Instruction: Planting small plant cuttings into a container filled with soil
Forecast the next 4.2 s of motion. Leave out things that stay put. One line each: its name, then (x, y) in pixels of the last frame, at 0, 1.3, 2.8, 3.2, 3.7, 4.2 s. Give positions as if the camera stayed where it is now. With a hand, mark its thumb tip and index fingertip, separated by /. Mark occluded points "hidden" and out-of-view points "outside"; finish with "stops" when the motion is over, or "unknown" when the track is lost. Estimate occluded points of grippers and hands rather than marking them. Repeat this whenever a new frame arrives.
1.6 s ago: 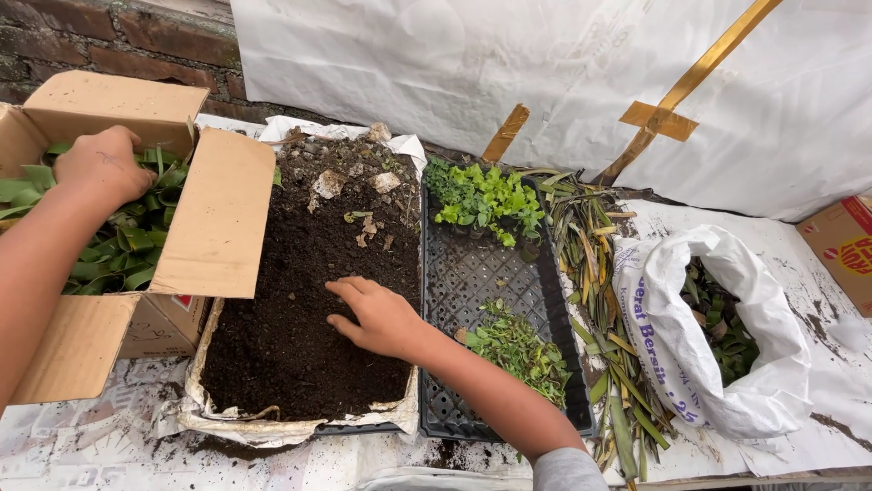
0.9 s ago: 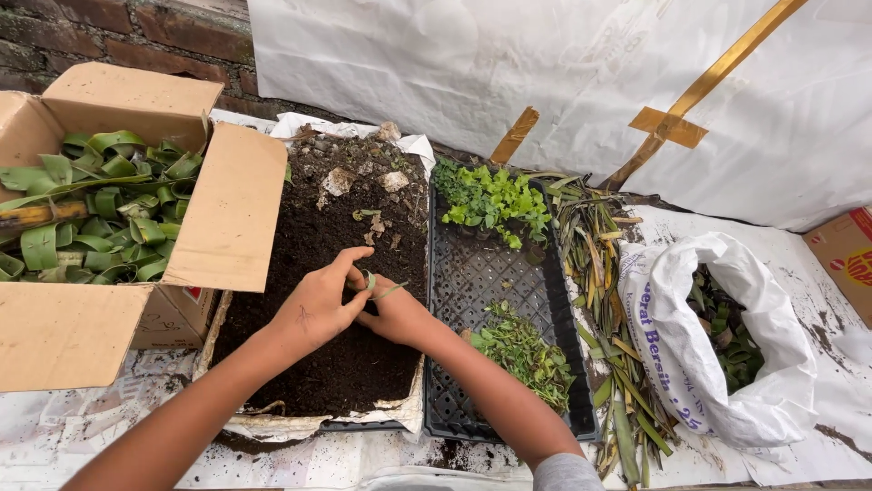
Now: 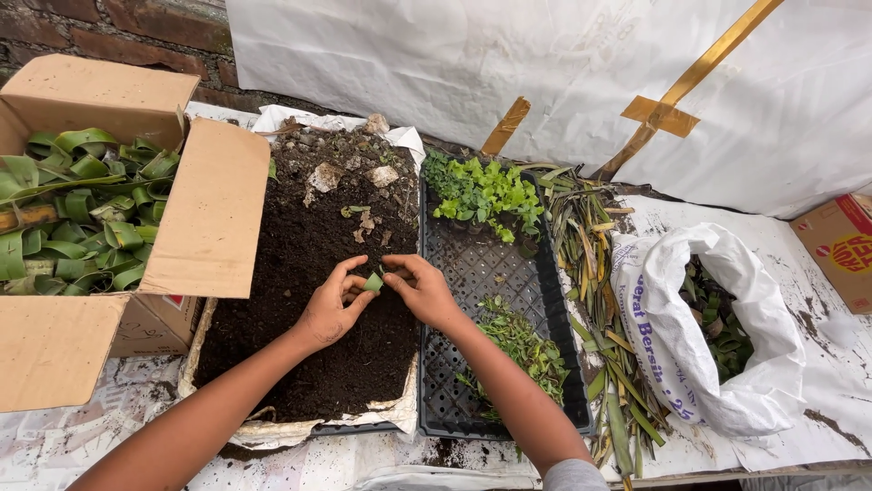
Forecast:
small rolled green leaf pot: (372, 282) (371, 305) (369, 285) stops
left hand: (369, 293)/(365, 257) (374, 311)/(373, 292) (365, 296)/(367, 273) (370, 302)/(360, 272) (367, 301)/(368, 269) (369, 294)/(371, 270)
right hand: (388, 272)/(385, 256) (391, 296)/(379, 301) (374, 293)/(375, 272) (386, 280)/(386, 255) (348, 382)/(342, 339) (355, 367)/(347, 348)

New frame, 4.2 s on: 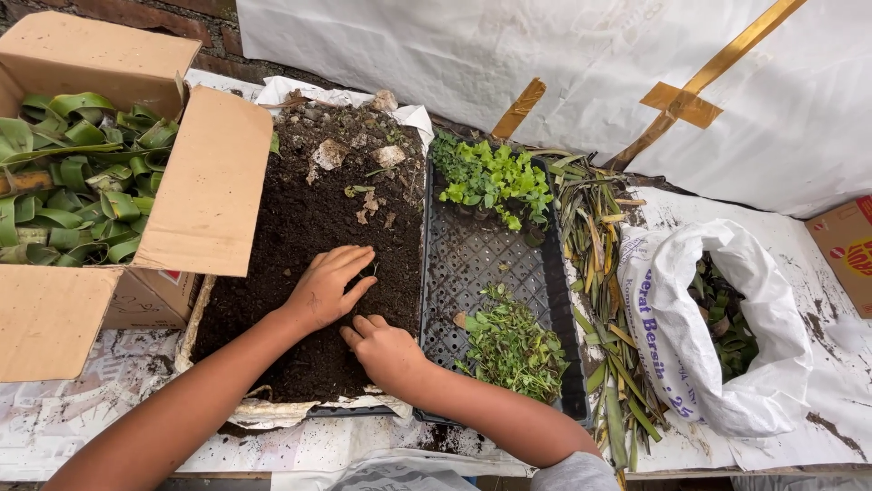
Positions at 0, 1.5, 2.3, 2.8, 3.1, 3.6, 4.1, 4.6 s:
left hand: (372, 278)/(375, 254) (372, 291)/(349, 223) (366, 291)/(372, 260) (368, 287)/(373, 253) (371, 286)/(378, 258) (368, 283)/(373, 242) (367, 273)/(354, 230) (375, 283)/(381, 249)
right hand: (354, 351)/(347, 331) (389, 289)/(376, 265) (408, 296)/(398, 283) (378, 326)/(382, 292) (384, 332)/(378, 308) (385, 269)/(378, 252) (397, 275)/(387, 255) (361, 367)/(357, 317)

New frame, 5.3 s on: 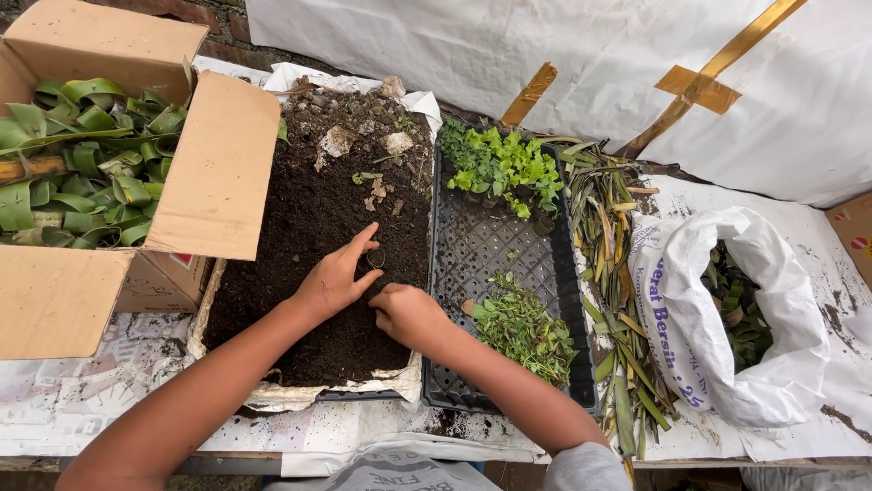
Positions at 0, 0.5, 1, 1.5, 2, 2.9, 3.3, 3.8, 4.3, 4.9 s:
small green plant cutting: hidden hidden hidden hidden hidden hidden hidden (548, 279) (511, 238) (498, 239)
left hand: (375, 273)/(374, 224) (373, 271)/(368, 217) (368, 264)/(374, 224) (363, 262)/(371, 229) (364, 262)/(373, 230) (382, 269)/(390, 241) (381, 271)/(392, 239) (379, 271)/(390, 238) (376, 278)/(386, 243) (379, 281)/(386, 245)
right hand: (378, 313)/(373, 306) (393, 248)/(381, 233) (395, 270)/(380, 254) (376, 268)/(380, 257) (374, 269)/(380, 259) (522, 301)/(511, 292) (530, 297)/(523, 297) (539, 273)/(526, 263) (498, 247)/(486, 237) (479, 262)/(479, 240)

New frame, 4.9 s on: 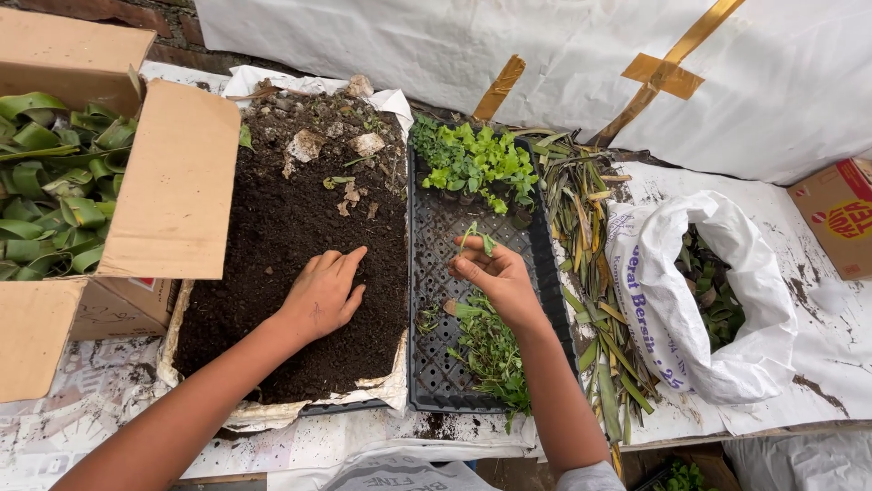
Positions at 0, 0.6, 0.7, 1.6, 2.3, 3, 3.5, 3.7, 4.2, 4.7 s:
small green plant cutting: (477, 239) (381, 233) (371, 235) (341, 244) (341, 243) (337, 243) (340, 244) (338, 244) (339, 245) (342, 251)
left hand: (359, 287)/(363, 251) (348, 270)/(358, 243) (344, 263)/(350, 241) (347, 253)/(347, 250) (344, 254)/(346, 250) (344, 257)/(347, 253) (353, 257)/(349, 255) (350, 260)/(348, 257) (340, 261)/(347, 257) (355, 270)/(356, 258)
right hand: (459, 263)/(458, 240) (367, 250)/(370, 241) (359, 252)/(360, 243) (374, 270)/(371, 258) (373, 272)/(356, 262) (370, 266)/(367, 247) (370, 299)/(370, 276) (378, 286)/(372, 275) (367, 256)/(356, 244) (376, 272)/(373, 262)

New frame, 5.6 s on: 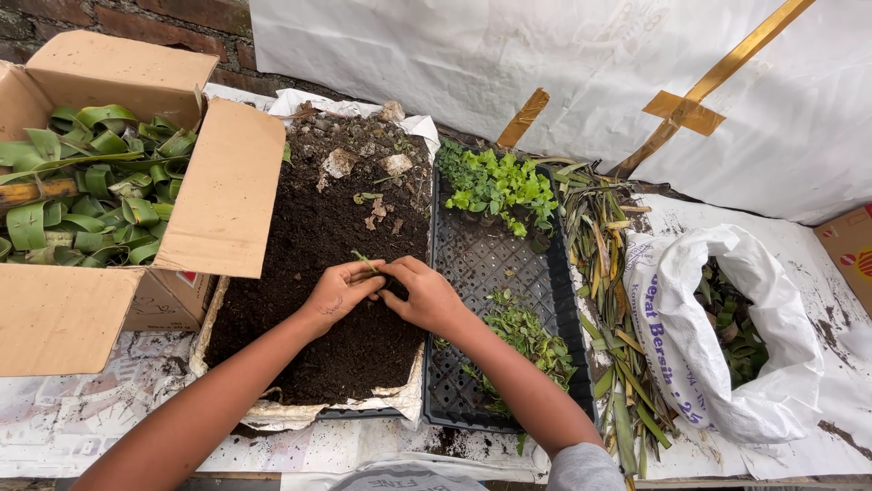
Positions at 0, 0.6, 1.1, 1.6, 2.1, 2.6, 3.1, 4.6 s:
small green plant cutting: (367, 263) (372, 249) (361, 251) (371, 254) (375, 250) (380, 253) stops
left hand: (382, 281)/(384, 263) (385, 269)/(391, 262) (377, 268)/(378, 253) (382, 273)/(382, 258) (377, 271)/(378, 257) (375, 266)/(384, 262) (387, 273)/(387, 258) (378, 274)/(388, 263)
right hand: (385, 289)/(381, 267) (386, 285)/(394, 251) (395, 301)/(390, 284) (402, 285)/(393, 275) (396, 293)/(389, 280) (398, 272)/(384, 260) (404, 323)/(408, 296) (379, 344)/(381, 334)

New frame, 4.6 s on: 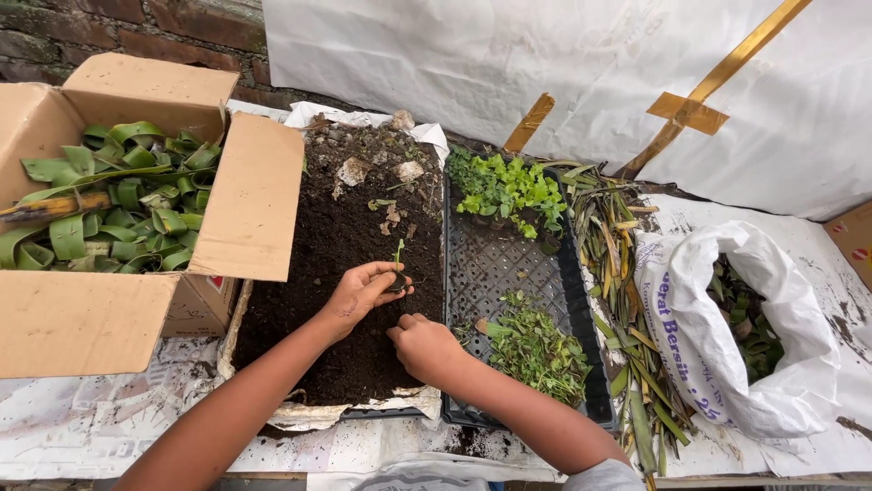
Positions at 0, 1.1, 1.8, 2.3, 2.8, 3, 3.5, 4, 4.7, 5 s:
small rolled green leaf pot: (396, 282) (407, 288) (407, 291) (391, 282) (387, 268) (371, 252) (356, 232) (370, 246) (386, 266) (392, 274)
small green plant cutting: (398, 256) (409, 267) (406, 267) (395, 258) (397, 249) (378, 230) (354, 208) (372, 222) (384, 242) (390, 251)
left hand: (395, 276)/(404, 265) (408, 289)/(410, 278) (405, 287)/(407, 277) (394, 277)/(396, 263) (395, 266)/(389, 240) (371, 250)/(369, 235) (351, 232)/(351, 214) (369, 248)/(367, 232) (385, 269)/(384, 255) (385, 266)/(390, 262)
right hand: (396, 345)/(398, 335) (414, 291)/(421, 254) (417, 288)/(418, 258) (403, 320)/(405, 297) (358, 333)/(350, 313) (340, 317)/(322, 301) (326, 295)/(328, 296) (367, 304)/(373, 298) (394, 313)/(391, 306) (408, 260)/(395, 248)

